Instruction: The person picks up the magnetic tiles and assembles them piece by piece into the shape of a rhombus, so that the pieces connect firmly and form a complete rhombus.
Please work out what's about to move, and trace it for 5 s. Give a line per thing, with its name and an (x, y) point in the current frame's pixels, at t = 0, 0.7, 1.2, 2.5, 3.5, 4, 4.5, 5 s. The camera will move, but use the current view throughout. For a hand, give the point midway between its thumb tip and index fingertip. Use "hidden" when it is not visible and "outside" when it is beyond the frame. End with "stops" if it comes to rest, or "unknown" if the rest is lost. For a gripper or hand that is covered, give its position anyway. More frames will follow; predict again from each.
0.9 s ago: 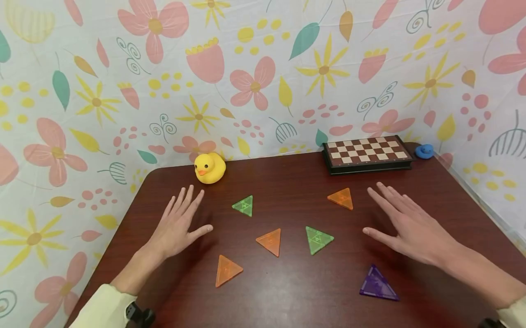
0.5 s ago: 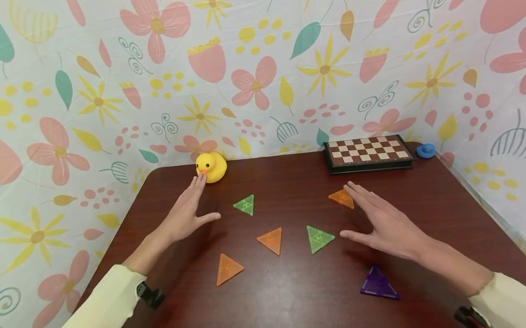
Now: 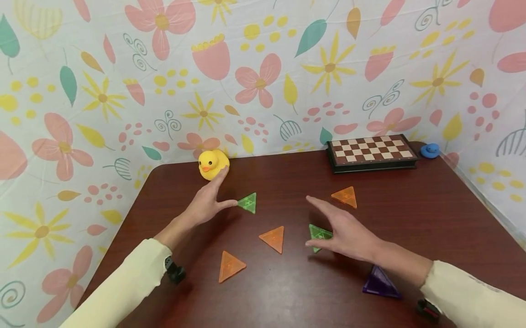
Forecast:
green triangular magnetic tile: (249, 203) (249, 203) (249, 202) (247, 203) (250, 207) (251, 207) (255, 208) (260, 216)
left hand: (242, 186) (261, 200) (263, 202) (262, 203) (257, 200) (257, 201) (261, 204) (267, 211)
right hand: (314, 220) (286, 236) stops

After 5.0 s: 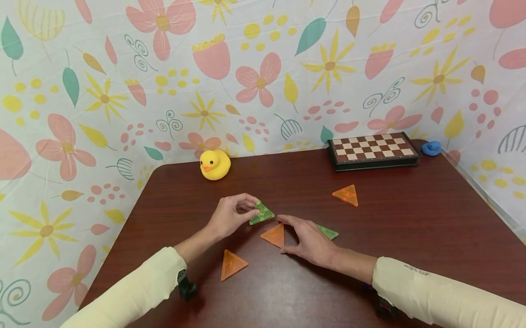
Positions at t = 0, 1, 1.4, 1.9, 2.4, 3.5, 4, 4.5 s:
green triangular magnetic tile: (261, 214) (268, 220) stops
left hand: (268, 209) (275, 217) (277, 218) (277, 218) (273, 218) (256, 232) (246, 244) (243, 260)

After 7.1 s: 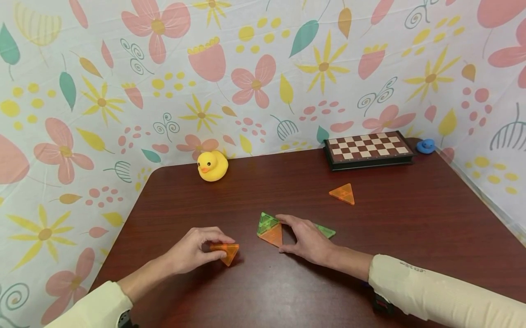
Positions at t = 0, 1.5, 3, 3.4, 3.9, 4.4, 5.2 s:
orange triangular magnetic tile: (228, 251) (253, 236) (268, 239) stops
left hand: (240, 250) (259, 236) (273, 239) (270, 235) stops

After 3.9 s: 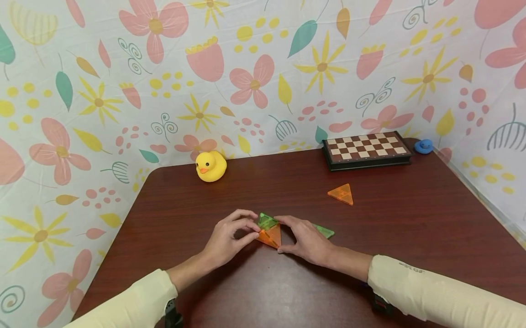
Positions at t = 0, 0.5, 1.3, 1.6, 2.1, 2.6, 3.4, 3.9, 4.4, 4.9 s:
left hand: (268, 235) (269, 233) (267, 234) (265, 236) (265, 236) (262, 234) (268, 193) (305, 201) (321, 227) (323, 233)
right hand: (283, 234) (283, 234) (284, 235) (284, 234) (284, 234) (288, 226) (336, 192) (350, 186) (352, 188) (353, 190)

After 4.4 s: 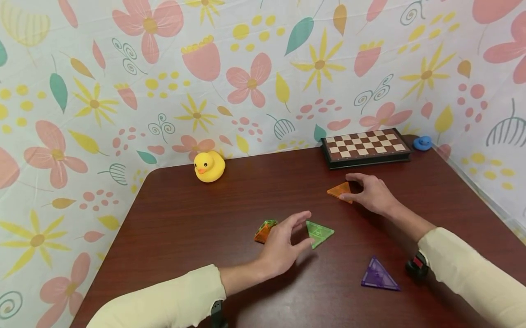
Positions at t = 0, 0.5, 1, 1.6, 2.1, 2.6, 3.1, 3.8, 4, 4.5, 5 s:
orange triangular magnetic tile: (340, 190) (341, 190) (341, 191) (342, 190) (342, 189) (342, 189) (336, 192) (323, 205) (321, 209) (320, 213) (319, 215)
left hand: (321, 226) (323, 232) (324, 238) stops
right hand: (352, 186) (352, 188) (352, 188) (352, 188) (353, 185) (354, 186) (348, 192) (336, 206) (334, 210) (332, 216) (330, 219)

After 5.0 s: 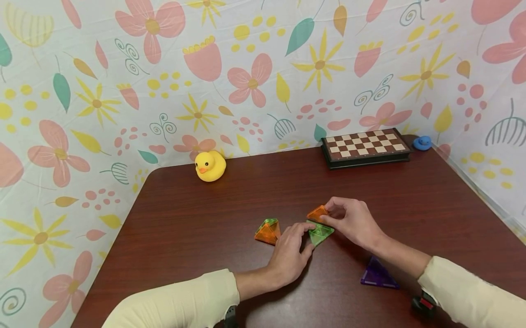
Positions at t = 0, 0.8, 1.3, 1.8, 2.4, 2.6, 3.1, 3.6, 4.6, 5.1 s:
purple triangular magnetic tile: (377, 275) (377, 275) (377, 275) (377, 275) (377, 275) (377, 275) (377, 275) (377, 275) (370, 263) (369, 258)
right hand: (330, 217) (329, 219) (329, 218) (333, 214) (348, 215) (356, 221) (371, 245) (378, 267) (374, 265) (372, 259)

